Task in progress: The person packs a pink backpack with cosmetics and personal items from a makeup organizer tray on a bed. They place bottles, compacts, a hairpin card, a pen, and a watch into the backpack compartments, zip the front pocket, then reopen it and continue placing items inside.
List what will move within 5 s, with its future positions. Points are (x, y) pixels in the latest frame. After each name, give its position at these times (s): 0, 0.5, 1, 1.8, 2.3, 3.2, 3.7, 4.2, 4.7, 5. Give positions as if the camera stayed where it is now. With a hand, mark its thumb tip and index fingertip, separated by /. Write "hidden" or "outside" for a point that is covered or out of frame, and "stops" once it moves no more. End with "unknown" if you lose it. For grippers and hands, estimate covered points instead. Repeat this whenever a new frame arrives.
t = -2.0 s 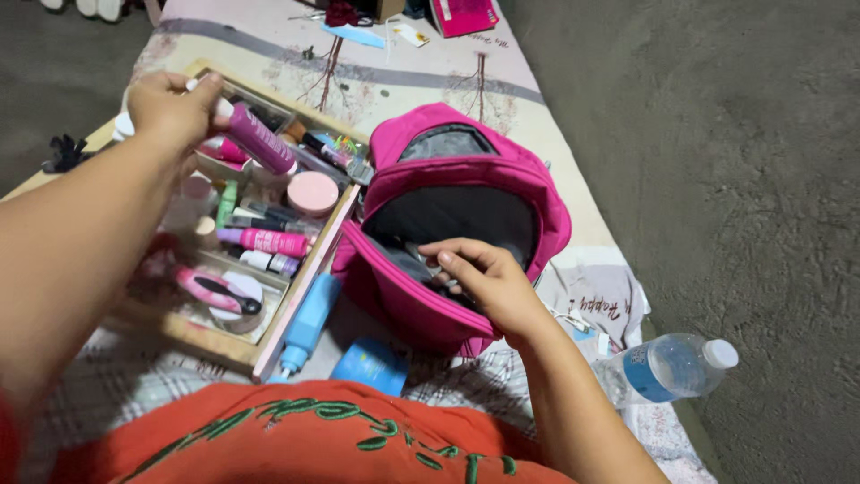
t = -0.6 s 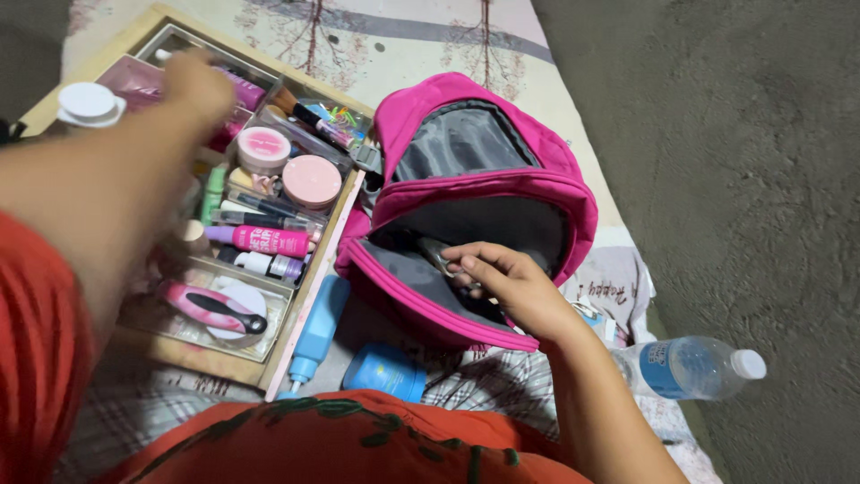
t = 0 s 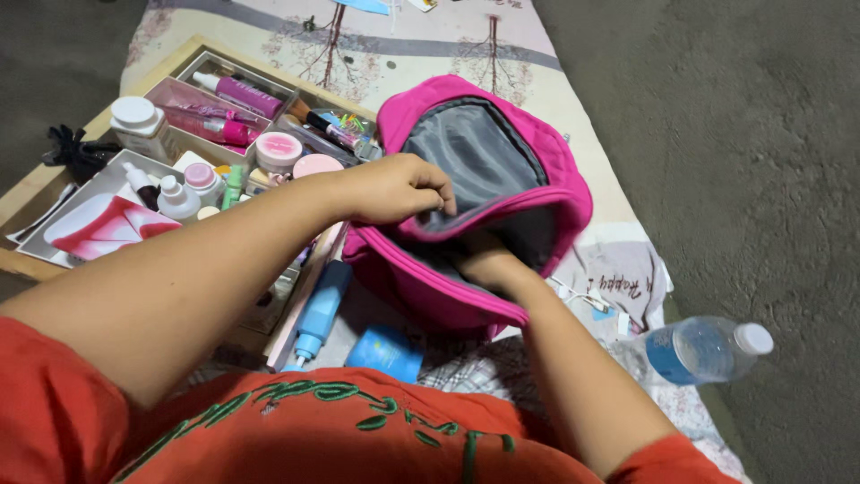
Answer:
pink backpack: (468, 204) (505, 226) (475, 192) (467, 218) (468, 259) stops
white hairpin card: hidden hidden (456, 225) (463, 198) (469, 174) (462, 158) (453, 169) (457, 172) stops
black hairpin: hidden hidden hidden hidden (462, 165) (454, 162) (435, 171) (439, 167) (442, 166) (437, 175)
left hand: (434, 207)/(444, 218) (496, 234)/(499, 229) (422, 166)/(418, 152) (426, 269)/(420, 257) (435, 169)/(434, 154) (414, 162)/(407, 171) (401, 164)/(389, 142) (400, 158)/(387, 136) (392, 154)/(393, 148) (402, 176)/(401, 169)
right hand: (441, 249)/(437, 233) (434, 255)/(434, 236) (449, 255)/(440, 245) (440, 254)/(441, 240) (492, 184)/(507, 137) (495, 138)/(492, 142) (478, 154)/(483, 155) (493, 143)/(471, 142) (489, 142)/(462, 138) (482, 140)/(454, 139)

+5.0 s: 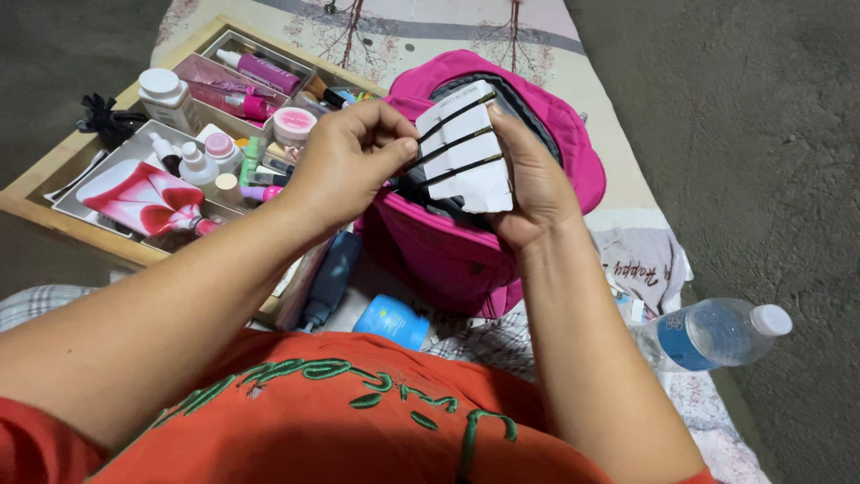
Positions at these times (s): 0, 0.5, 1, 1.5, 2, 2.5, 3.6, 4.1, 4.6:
white hairpin card: (465, 148) (472, 159) (439, 131) (460, 139) (433, 158) (443, 160) (445, 169) (439, 171) (433, 183)
black hairpin: (454, 116) (429, 123) (405, 129) (423, 156) (399, 160) hidden hidden hidden hidden
black hairpin: (450, 147) (448, 155) (428, 143) (446, 149) (426, 163) (435, 166) (402, 123) hidden hidden
black hairpin: (460, 169) (462, 175) (451, 142) (471, 146) (450, 163) (458, 164) (464, 165) (461, 165) (443, 157)
left hand: (416, 146)/(415, 139) (442, 151)/(468, 90) (414, 129)/(414, 96) (422, 124)/(422, 123) (381, 94)/(384, 102) (419, 120)/(420, 126) (385, 81)/(384, 97) (395, 70)/(401, 79) (437, 144)/(421, 151)
right hand: (496, 111)/(468, 112) (502, 110)/(509, 93) (461, 145)/(475, 106) (469, 129)/(475, 112) (441, 146)/(447, 143) (455, 143)/(457, 138) (471, 139)/(458, 140) (473, 132)/(457, 140) (454, 144)/(446, 152)

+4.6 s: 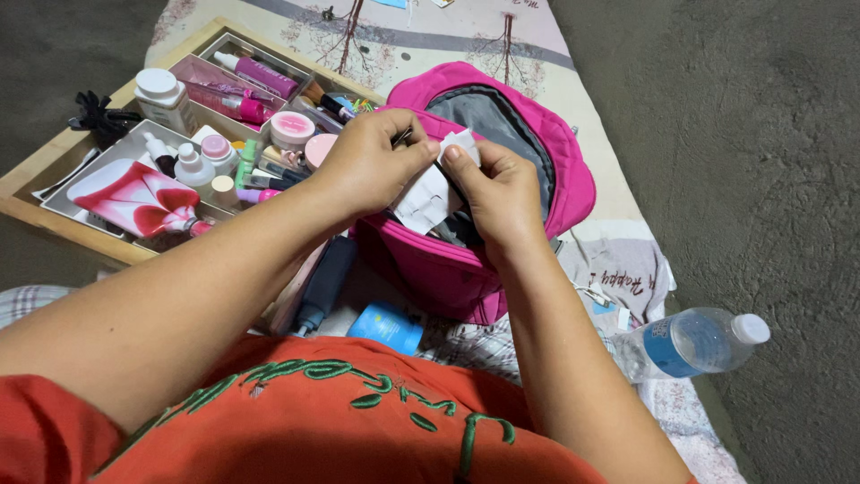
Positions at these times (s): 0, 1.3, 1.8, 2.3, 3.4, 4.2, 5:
white hairpin card: (430, 188) (495, 176) (484, 177) (461, 182) (457, 182) (296, 99) (65, 143)
left hand: (435, 149)/(419, 156) (369, 114)/(358, 115) (279, 83)/(281, 84) (117, 116)/(102, 122) (128, 110)/(120, 112) (275, 113)/(271, 95) (48, 154)/(40, 152)
right hand: (452, 150)/(443, 157) (527, 155)/(514, 155) (519, 155)/(504, 157) (495, 155)/(481, 158) (492, 158)/(481, 161) (481, 153)/(473, 147) (472, 161)/(463, 161)

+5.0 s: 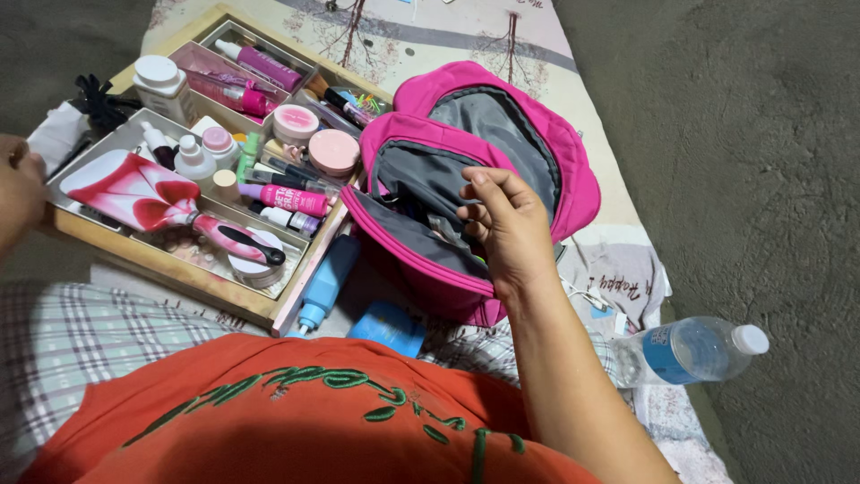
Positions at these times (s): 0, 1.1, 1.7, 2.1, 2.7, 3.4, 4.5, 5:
white hairpin card: (56, 136) (79, 150) (86, 155) (49, 152) stops
pink compact mirror: hidden hidden hidden hidden hidden (450, 195) (416, 174) (409, 185)
left hand: (38, 147)/(30, 144) (72, 176)/(64, 163) (63, 202)/(59, 198) (163, 99)/(165, 84) (418, 251)/(412, 246) (406, 224)/(399, 183) (434, 194)/(411, 166) (386, 131)/(405, 151)
right hand: (480, 176)/(470, 174) (474, 182)/(463, 182) (482, 182)/(471, 180) (436, 244)/(432, 231) (445, 250)/(449, 247) (463, 204)/(461, 206) (456, 170)/(446, 160) (455, 179)/(448, 165)

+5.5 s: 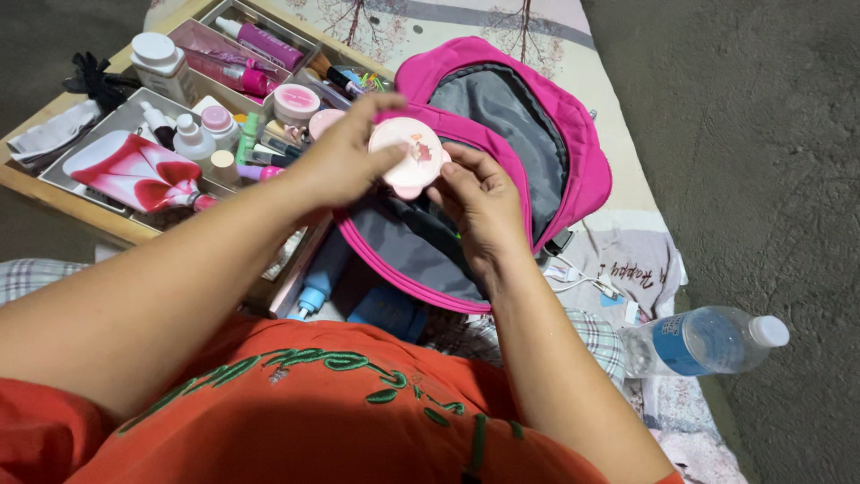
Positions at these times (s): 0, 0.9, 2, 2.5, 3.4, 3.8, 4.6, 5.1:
pink backpack: (473, 175) (479, 177) (481, 189) (480, 195) (492, 191) (482, 192) (486, 191) (491, 189)
pink compact mirror: (407, 155) (294, 91) (301, 94) stops
small green jar: (471, 232) (471, 232) hidden hidden (495, 191) (462, 123) (326, 112) (285, 123)
left hand: (408, 154)/(403, 104) (275, 89)/(259, 76) (424, 196)/(429, 192) (434, 236)/(444, 232) (487, 223)/(488, 173) (466, 155)/(446, 110) (331, 124)/(333, 128) (280, 125)/(281, 143)
right hand: (450, 164)/(445, 149) (410, 232)/(404, 234) (444, 242)/(449, 228) (453, 242)/(460, 230) (507, 202)/(483, 205) (457, 235)/(456, 229) (450, 235)/(441, 233) (458, 231)/(446, 231)

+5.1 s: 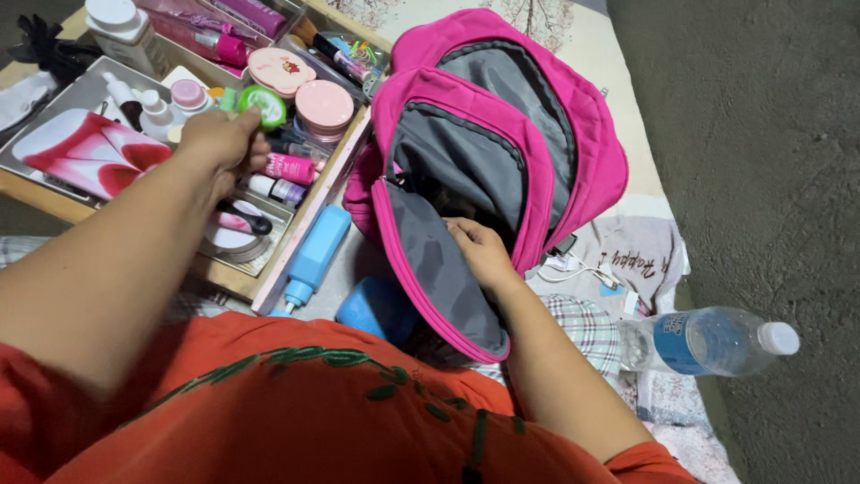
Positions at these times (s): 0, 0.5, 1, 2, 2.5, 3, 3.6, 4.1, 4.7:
small green jar: (262, 106) (274, 117) stops
thin pale pink cosmetic pencil: hidden hidden hidden hidden (362, 153) (301, 147) (271, 175) hidden hidden
blue pen: hidden hidden hidden hidden hidden hidden hidden (487, 171) (425, 166)
left hand: (257, 107)/(259, 128) (267, 111)/(249, 123) (439, 176)/(439, 192) (430, 235)/(426, 223) (367, 165)/(376, 161) (276, 112)/(279, 123) (248, 146)/(252, 169) (271, 171)/(262, 168) (421, 150)/(423, 134)
right hand: (451, 226)/(438, 225) (451, 226)/(444, 223) (437, 237)/(425, 234) (442, 233)/(440, 225) (441, 231)/(440, 227) (437, 234)/(432, 230) (430, 225)/(423, 222) (450, 205)/(448, 191) (437, 211)/(429, 194)

